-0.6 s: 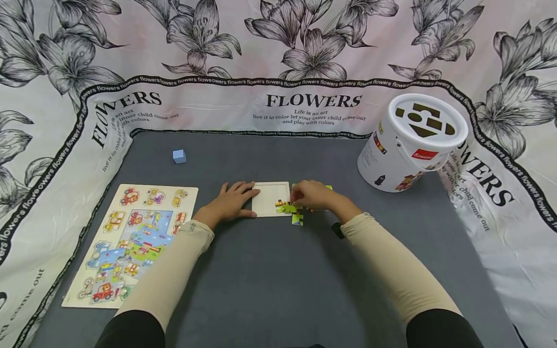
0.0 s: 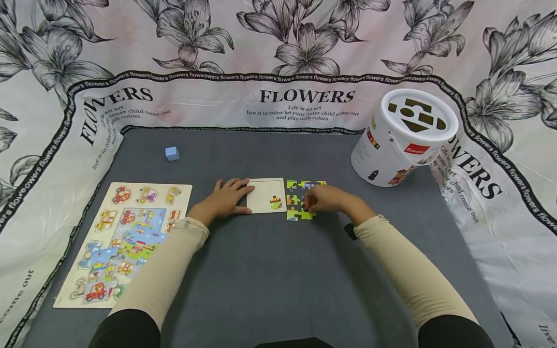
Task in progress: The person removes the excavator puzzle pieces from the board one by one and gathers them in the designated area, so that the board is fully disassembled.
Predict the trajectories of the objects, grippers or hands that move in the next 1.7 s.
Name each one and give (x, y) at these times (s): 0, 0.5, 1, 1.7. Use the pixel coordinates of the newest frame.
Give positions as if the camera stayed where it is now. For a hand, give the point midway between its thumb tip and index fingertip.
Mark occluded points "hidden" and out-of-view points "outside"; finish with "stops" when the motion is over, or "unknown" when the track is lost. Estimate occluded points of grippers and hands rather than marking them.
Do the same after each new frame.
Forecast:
green, yellow and red jigsaw piece: (276, 202) (276, 202) (275, 198) (297, 202)
right hand: (312, 210) (287, 199) (278, 201) (303, 200)

